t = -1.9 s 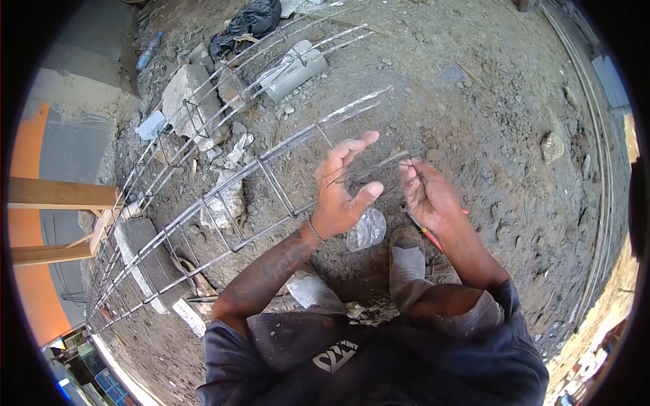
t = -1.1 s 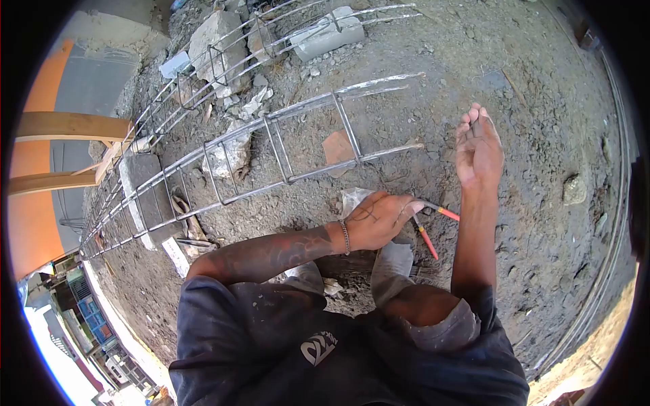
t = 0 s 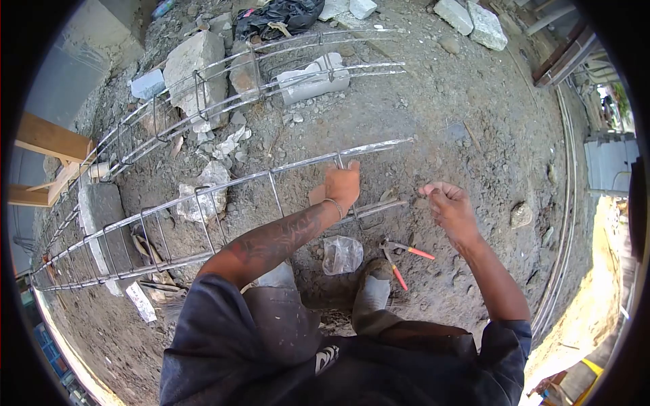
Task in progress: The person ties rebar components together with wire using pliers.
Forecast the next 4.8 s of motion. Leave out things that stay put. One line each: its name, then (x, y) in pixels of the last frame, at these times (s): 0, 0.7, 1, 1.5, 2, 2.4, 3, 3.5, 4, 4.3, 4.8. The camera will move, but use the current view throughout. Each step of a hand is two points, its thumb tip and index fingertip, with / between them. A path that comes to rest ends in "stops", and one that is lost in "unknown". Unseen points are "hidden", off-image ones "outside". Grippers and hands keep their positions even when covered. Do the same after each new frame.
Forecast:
thin tie wire: (416, 195) (359, 168) (352, 174) (352, 158) (354, 168) (343, 154) (340, 152) (336, 159) (330, 151) (334, 155) (338, 159)
left hand: (357, 163)/(345, 173) (360, 168)/(354, 160) (356, 176)/(352, 169) (351, 147)/(352, 152) (327, 143)/(324, 145) (339, 140)/(331, 144) (338, 136)/(333, 137) (334, 165)/(332, 158) (328, 158)/(318, 152) (331, 149)/(328, 154) (332, 152)/(330, 157)
right hand: (430, 186)/(423, 191) (369, 176)/(363, 172) (365, 184)/(366, 183) (360, 168)/(364, 167) (388, 194)/(384, 192) (356, 173)/(354, 168) (342, 165)/(343, 161) (340, 164)/(341, 156) (337, 145)/(338, 163) (335, 145)/(333, 163) (349, 163)/(344, 175)

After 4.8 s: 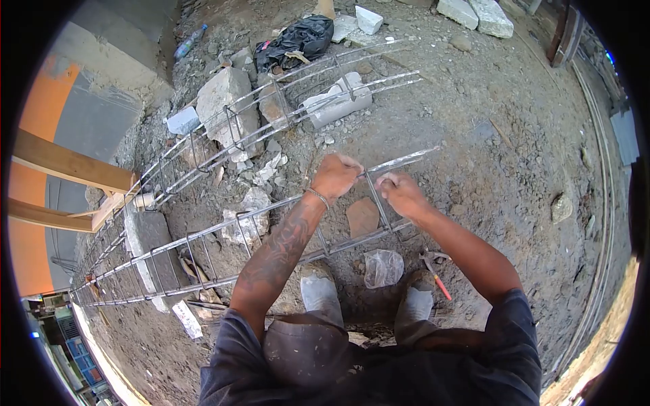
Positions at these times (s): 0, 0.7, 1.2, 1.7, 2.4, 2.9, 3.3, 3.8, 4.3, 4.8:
red-handled pliers: (435, 269) (435, 269) (435, 269) (435, 269) (435, 269) (435, 265) (437, 274) (463, 212) (392, 224) (374, 188)
thin tie wire: (368, 175) (360, 167) (359, 167) (368, 171) (343, 170) (349, 152) (352, 163) (340, 162) (357, 173) (339, 168)
left hand: (360, 168)/(360, 173) (355, 165)/(354, 166) (354, 164)/(354, 164) (360, 172)/(357, 167) (356, 178)/(357, 170) (362, 153)/(353, 170) (353, 150)/(351, 164) (347, 158)/(349, 167) (347, 167)/(350, 178) (339, 166)/(337, 171)
right hand: (378, 177)/(376, 189) (363, 162)/(368, 179) (363, 167)/(370, 186) (385, 182)/(388, 183) (338, 159)/(332, 155) (461, 262)/(462, 252) (449, 279)/(454, 275) (450, 227)/(451, 228) (388, 212)/(386, 241) (370, 180)/(372, 203)

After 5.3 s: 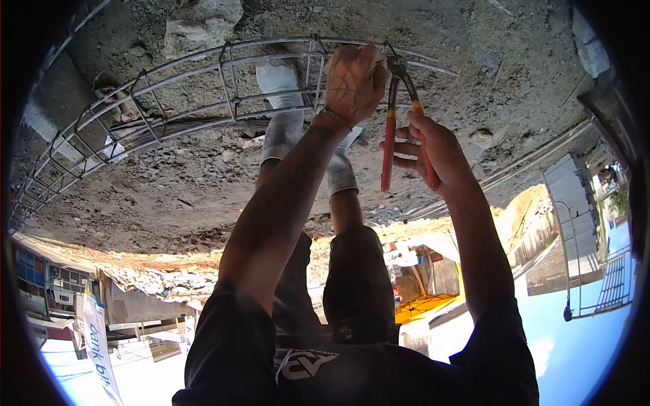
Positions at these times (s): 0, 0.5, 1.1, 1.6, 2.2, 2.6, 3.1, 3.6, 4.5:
red-handled pliers: (403, 109) (416, 108) (450, 100) (463, 73) (450, 39) (456, 41) (431, 73) (427, 89) (450, 106)
thin tie wire: (383, 59) (382, 75) (406, 64) hidden hidden hidden hidden hidden hidden
left hand: (379, 63)/(379, 62) (366, 86)/(367, 80) (424, 55)/(434, 73) (438, 46)/(449, 51) (419, 27)/(431, 24) (418, 32)/(437, 36) (420, 42)/(423, 55) (408, 43)/(422, 61) (409, 63)/(441, 82)
right hand: (412, 112)/(393, 125) (412, 121)/(412, 130) (452, 129)/(465, 116) (497, 88)/(496, 80) (474, 43)/(468, 33) (480, 54)/(479, 41) (446, 115)/(453, 112) (429, 126)/(434, 128) (459, 151)/(467, 130)

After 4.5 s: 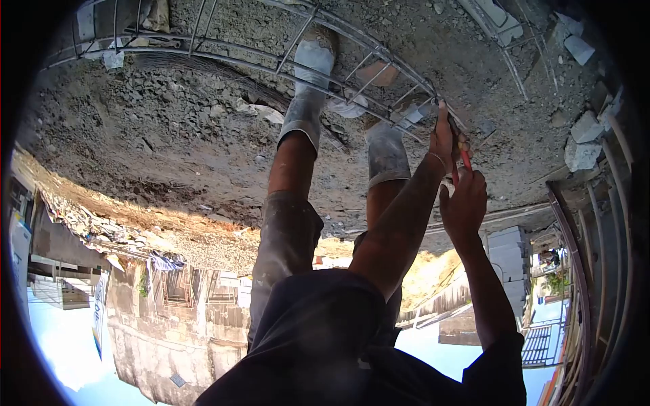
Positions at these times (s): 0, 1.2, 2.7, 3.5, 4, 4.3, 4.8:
red-handled pliers: (462, 147) (354, 136) (385, 87) stops
thin tie wire: hidden hidden (272, 175) (260, 155) (251, 102) (288, 62) (277, 64)
left hand: (441, 102)/(457, 127) (310, 51)/(319, 49) (241, 147)/(250, 149) (232, 180)/(231, 178) (241, 115)/(238, 102) (301, 59)/(294, 47) (266, 68)/(265, 63)
right hand: (451, 184)/(466, 170) (357, 173)/(359, 161) (308, 188)/(296, 179) (319, 107)/(308, 102) (269, 88)/(267, 84) (279, 69)/(277, 64) (290, 66)/(290, 60)

